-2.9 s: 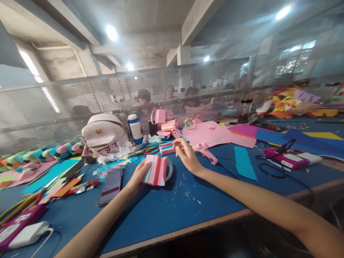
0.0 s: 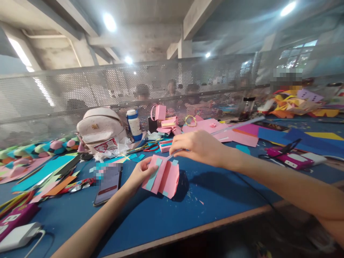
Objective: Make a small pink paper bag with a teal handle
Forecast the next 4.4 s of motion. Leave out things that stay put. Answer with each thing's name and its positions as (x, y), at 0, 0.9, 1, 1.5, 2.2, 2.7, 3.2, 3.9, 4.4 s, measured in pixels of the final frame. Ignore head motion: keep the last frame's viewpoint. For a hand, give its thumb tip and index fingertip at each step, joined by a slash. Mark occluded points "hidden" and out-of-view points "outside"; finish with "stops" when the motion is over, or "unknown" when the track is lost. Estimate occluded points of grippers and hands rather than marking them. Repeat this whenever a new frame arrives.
pink paper bag with teal handle: (162, 177) (164, 182) (164, 183) (163, 182) (163, 181) (163, 180) (163, 181) (162, 179) (159, 167)
long translucent glue stick: (217, 133) (204, 131) (205, 131) (205, 130) (207, 128) (206, 130) (206, 130) (144, 135) (143, 139)
left hand: (159, 165)/(162, 159) (161, 168)/(165, 163) (161, 169)/(165, 163) (161, 168)/(165, 163) (160, 167)/(164, 163) (160, 168)/(164, 162) (160, 167)/(164, 162) (160, 165)/(163, 161) (153, 158)/(155, 155)
right hand: (174, 153)/(173, 155) (168, 155)/(169, 156) (168, 155)/(168, 156) (168, 154)/(167, 155) (169, 152)/(169, 153) (171, 155)/(172, 156) (172, 154)/(172, 156) (151, 130)/(145, 131) (145, 135)/(142, 136)

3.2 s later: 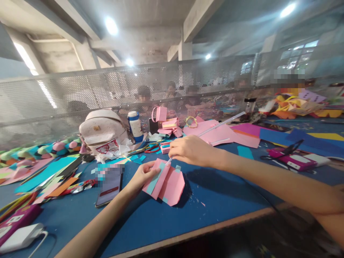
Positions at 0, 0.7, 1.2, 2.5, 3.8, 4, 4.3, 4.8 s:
pink paper bag with teal handle: (164, 182) (163, 180) (160, 169) (170, 164) (166, 162) (161, 161) (160, 159) (167, 166)
long translucent glue stick: (207, 131) (145, 137) (144, 140) hidden hidden hidden hidden hidden
left hand: (162, 169)/(166, 163) (161, 166)/(165, 163) (154, 159)/(157, 157) (157, 161)/(161, 155) (158, 165)/(144, 147) (154, 161)/(143, 148) (152, 160)/(143, 148) (157, 166)/(147, 148)
right hand: (173, 156)/(174, 157) (153, 132)/(147, 133) (146, 137)/(144, 137) (172, 176)/(168, 156) (171, 172)/(171, 154) (172, 167)/(175, 153) (174, 164)/(176, 149) (180, 154)/(173, 158)

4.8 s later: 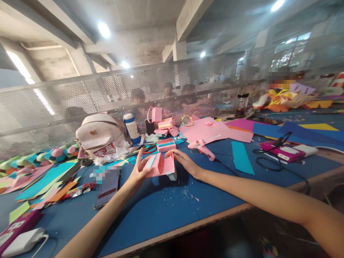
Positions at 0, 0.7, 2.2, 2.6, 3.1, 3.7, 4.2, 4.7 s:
pink paper bag with teal handle: (161, 165) (157, 167) (157, 174) (159, 174) (157, 172) (159, 180) (162, 191) (163, 193)
left hand: (151, 165)/(142, 148) (139, 156)/(145, 150) (143, 157)/(148, 153) (144, 157)/(150, 153) (141, 156)/(148, 151) (146, 161)/(154, 153) (151, 168)/(162, 158) (152, 171)/(164, 159)
right hand: (172, 153)/(166, 157) (173, 155)/(167, 167) (172, 176)/(170, 174) (173, 176)/(171, 175) (172, 172)/(165, 168) (167, 170)/(164, 161) (164, 182)/(162, 172) (164, 179)/(164, 174)

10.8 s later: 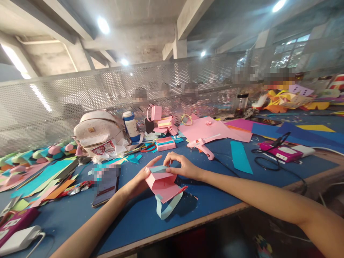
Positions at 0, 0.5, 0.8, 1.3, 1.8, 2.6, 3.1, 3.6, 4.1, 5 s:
pink paper bag with teal handle: (163, 185) (163, 185) (164, 185) (164, 185) (164, 185) (155, 162) (157, 160) (162, 164) (162, 166) (163, 167)
left hand: (150, 168)/(161, 157) (150, 168)/(161, 157) (150, 168)/(162, 157) (150, 168)/(162, 157) (151, 168)/(161, 156) (141, 160)/(133, 143) (153, 168)/(136, 142) (162, 179)/(145, 147) (164, 183)/(150, 150) (164, 185)/(150, 149)
right hand: (165, 171)/(165, 168) (165, 171)/(165, 168) (165, 171)/(165, 168) (165, 171)/(165, 168) (165, 171)/(165, 168) (170, 152)/(165, 152) (170, 152)/(160, 159) (167, 161)/(160, 158) (165, 168)/(159, 158) (165, 167)/(159, 158)

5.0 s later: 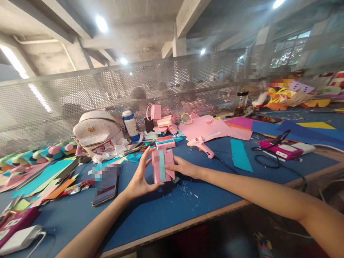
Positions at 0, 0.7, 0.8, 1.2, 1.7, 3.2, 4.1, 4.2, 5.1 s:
left hand: (164, 184)/(149, 148) (163, 184)/(151, 149) (163, 184)/(151, 149) (164, 184)/(153, 150) (165, 185)/(155, 152) (164, 182)/(155, 152) (164, 181)/(149, 148) (164, 181)/(149, 148) (164, 182)/(159, 162)
right hand: (165, 166)/(159, 157) (167, 161)/(159, 153) (168, 159)/(159, 153) (167, 161)/(159, 152) (168, 160)/(158, 153) (168, 159)/(160, 150) (168, 158)/(160, 156) (168, 159)/(161, 159) (167, 159)/(164, 161)

